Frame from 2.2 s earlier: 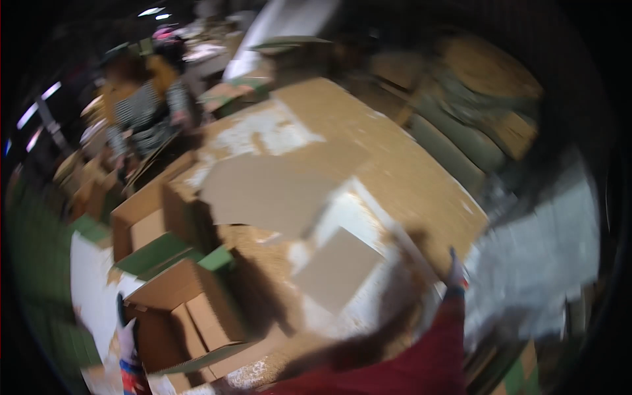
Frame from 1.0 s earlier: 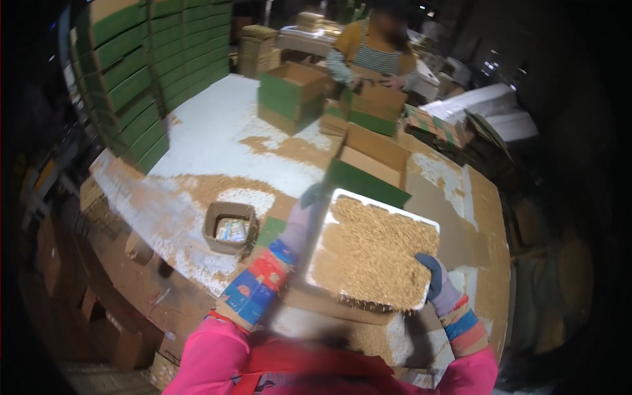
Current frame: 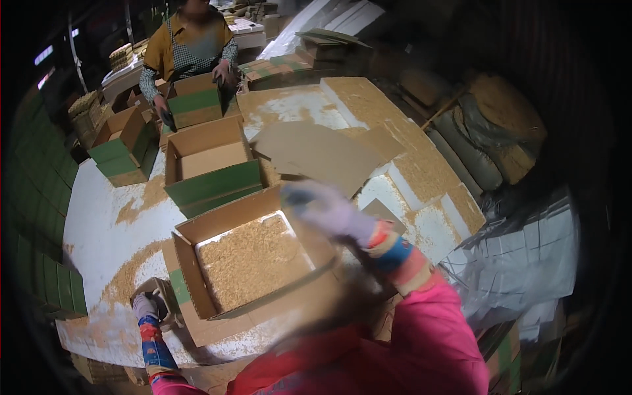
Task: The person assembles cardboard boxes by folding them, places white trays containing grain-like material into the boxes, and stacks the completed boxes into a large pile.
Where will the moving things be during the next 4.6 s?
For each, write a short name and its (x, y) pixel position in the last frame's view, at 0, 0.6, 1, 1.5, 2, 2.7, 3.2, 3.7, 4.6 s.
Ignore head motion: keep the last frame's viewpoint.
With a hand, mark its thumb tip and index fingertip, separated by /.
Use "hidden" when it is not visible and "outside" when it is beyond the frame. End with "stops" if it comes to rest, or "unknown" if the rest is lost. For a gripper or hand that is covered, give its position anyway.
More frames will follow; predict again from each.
green and brown cardboard box: (255, 255) (255, 255) (251, 252) (248, 249) (259, 252) (206, 154) (197, 148) stops
green and brown cardboard box: (212, 316) (212, 316) (212, 316) (212, 316) (212, 316) (212, 316) (253, 274) (242, 239) (239, 275)
brown cardboard sheet: (380, 215) (338, 220) (211, 185) (248, 259) (268, 252) (197, 148) (189, 146) stops
left hand: (154, 296)/(150, 296) (215, 262)/(187, 228) (186, 269)/(188, 254) (235, 275)/(224, 254) (238, 278)/(206, 248) (162, 194)/(176, 190) (264, 334)/(260, 305) (183, 226)/(186, 209) (193, 274)/(156, 253)
right hand: (310, 219)/(302, 200) (348, 236)/(361, 217) (299, 214)/(287, 189) (302, 246)/(272, 232) (301, 241)/(293, 233) (258, 135)/(254, 133) (267, 265)/(257, 236) (266, 274)/(255, 240) (278, 283)/(258, 255)

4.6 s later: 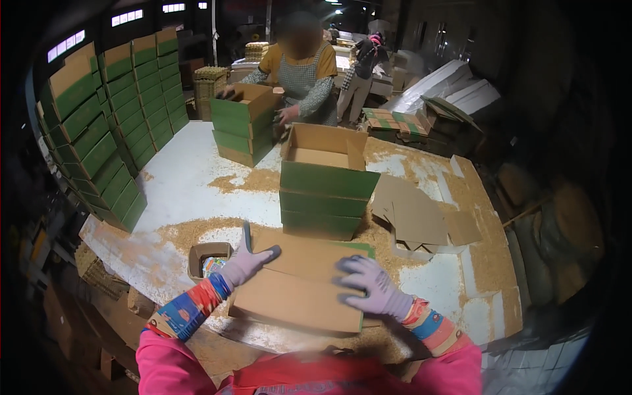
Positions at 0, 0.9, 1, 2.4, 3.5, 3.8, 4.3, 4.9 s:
green and brown cardboard box: (301, 281) (293, 260) (288, 261) (301, 279) (330, 267) stops
white tray of grain: hidden (490, 266) (481, 272) (349, 234) (325, 277) (325, 277) (325, 277) hidden
brown cardboard sheet: hidden hidden hidden hidden hidden hidden (417, 210) (328, 273)
left hand: (278, 256)/(253, 224) (244, 245)/(257, 221) (239, 250)/(252, 225) (275, 233)/(278, 225) (220, 263)/(217, 261) (224, 263)/(222, 264) (284, 253)/(284, 231) (263, 250)/(272, 240)
right hand: (344, 297)/(340, 268) (456, 277)/(468, 271) (455, 285)/(464, 280) (372, 216)/(365, 201) (367, 263)/(368, 256) (400, 252)/(410, 232) (425, 247)/(427, 229) (379, 258)/(379, 238)

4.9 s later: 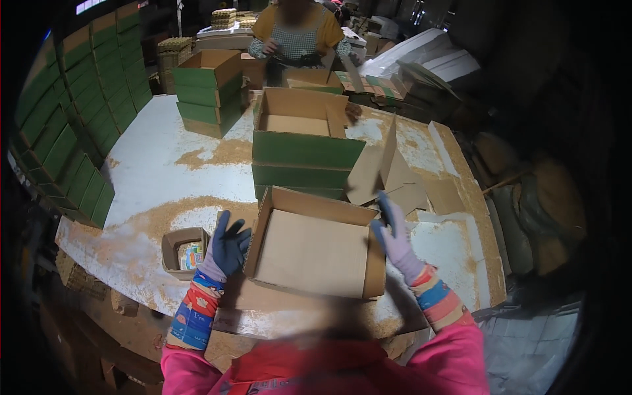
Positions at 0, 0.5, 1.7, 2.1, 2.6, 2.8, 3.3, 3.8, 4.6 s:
green and brown cardboard box: (316, 245) (362, 223) (309, 102) stops
green and brown cardboard box: (267, 298) (267, 298) (304, 262) (300, 246) (310, 253) (312, 253) (310, 240) (303, 248) (289, 249)
brown cardboard sheet: (312, 254) (374, 228) hidden hidden hidden hidden hidden hidden hidden
left hand: (239, 232)/(248, 220) (321, 229)/(311, 196) (263, 312)/(276, 278) (244, 199)/(243, 184) (262, 237)/(254, 199) (259, 250)/(234, 197) (235, 252)/(225, 237) (235, 250)/(240, 220) (223, 254)/(229, 223)
right hand: (367, 235)/(365, 212) (404, 254)/(396, 247) (318, 305)/(318, 288) (311, 270)/(317, 237) (322, 266)/(322, 230) (329, 232)/(340, 193) (357, 269)/(361, 231) (400, 249)/(402, 243) (393, 263)/(402, 242)

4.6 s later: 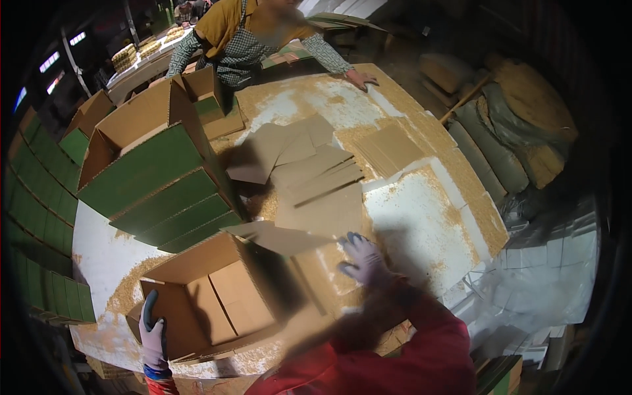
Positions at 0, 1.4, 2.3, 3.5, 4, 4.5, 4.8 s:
green and brown cardboard box: (207, 301) (238, 326) (237, 297) (235, 312) (236, 315) (238, 307) (251, 291)
white tray of grain: (331, 276) (228, 313) (234, 307) hidden hidden hidden hidden
brown cardboard sheet: hidden hidden hidden (229, 302) (243, 316) (268, 301) (273, 288)
left hand: (161, 324)/(154, 293) (178, 283)/(171, 263) (165, 322)/(157, 310) (184, 322)/(171, 300) (194, 316)/(180, 290) (222, 315)/(215, 301) (222, 308)/(209, 276)
right hand: (346, 259)/(350, 229) (221, 292)/(214, 273) (245, 296)/(240, 279) (275, 345)/(263, 340) (271, 337)/(234, 314) (298, 296)/(288, 271) (324, 272)/(314, 259)

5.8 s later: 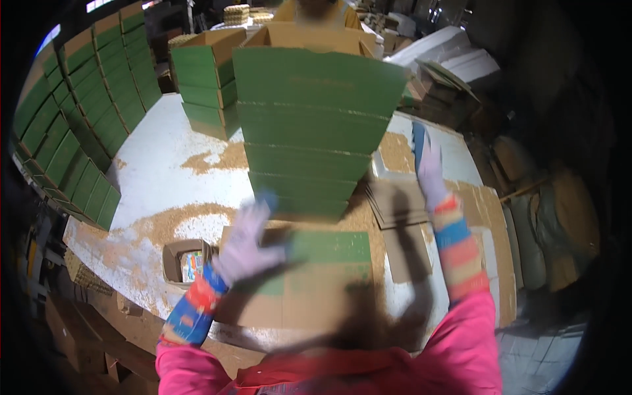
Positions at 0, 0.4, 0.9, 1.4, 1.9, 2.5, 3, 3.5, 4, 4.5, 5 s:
green and brown cardboard box: (301, 276) (308, 288) (315, 271) (301, 285) (293, 293) (299, 261) (267, 266) (272, 267) (304, 266) (288, 296) (320, 276)
white tray of grain: (447, 209) (447, 209) (447, 209) (447, 209) (447, 209) (447, 209) (446, 204) (432, 284) (457, 243) (342, 257) (329, 272)
small cardboard sheet: (462, 208) (462, 208) (462, 208) (462, 208) (462, 208) (462, 208) (462, 208) (467, 252) (465, 259) (463, 267) (463, 267)
left hand: (279, 253)/(265, 205) (269, 346)/(282, 314) (227, 238)/(236, 206) (246, 269)/(250, 239) (248, 279)/(211, 228) (222, 282)/(221, 259) (207, 267)/(205, 237) (206, 258)/(205, 233) (235, 257)/(234, 224) (262, 234)/(256, 217) (278, 233)/(275, 220)
right hand: (405, 140)/(406, 127) (323, 334)/(325, 316) (314, 298)/(323, 269) (339, 320)/(327, 287) (343, 302)/(341, 264) (342, 312)/(353, 289) (425, 224)/(433, 217) (448, 291)/(458, 278) (477, 243)/(474, 230) (366, 234)/(346, 204) (323, 254)/(316, 233)

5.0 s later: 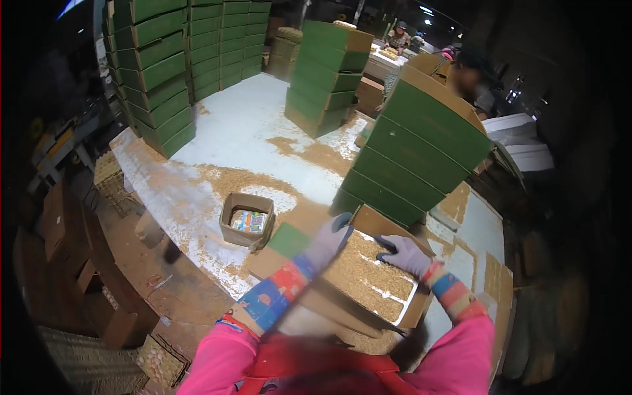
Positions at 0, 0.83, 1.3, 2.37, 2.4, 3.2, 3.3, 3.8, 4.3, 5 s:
green and brown cardboard box: (375, 272) (381, 269) (381, 269) (381, 269) (381, 269) (500, 239) (536, 215) (431, 78) hidden hidden
white tray of grain: (373, 276) (356, 279) (356, 279) hidden hidden hidden hidden hidden hidden hidden
white tray of grain: hidden hidden hidden hidden hidden hidden hidden (517, 344) (491, 369) (485, 366)
brown cardboard sheet: hidden (424, 258) (421, 259) (370, 273) (368, 274) hidden hidden hidden hidden hidden
left hand: (354, 226)/(352, 216) (231, 210)/(229, 208) (344, 216)/(351, 207) (244, 205)/(236, 187) (244, 203)/(239, 182) (427, 205)/(433, 176) (386, 116)/(377, 80) (311, 101)/(312, 91) (444, 245)/(461, 219) (495, 306)/(497, 298)
right hand: (377, 259)/(376, 241) (421, 263)/(432, 253) (411, 271)/(415, 264) (384, 285)/(385, 268) (396, 279)/(401, 260) (482, 280)/(476, 267) (512, 242)/(505, 229) (458, 132)/(460, 125) (495, 345)/(497, 360) (484, 350)/(491, 349)

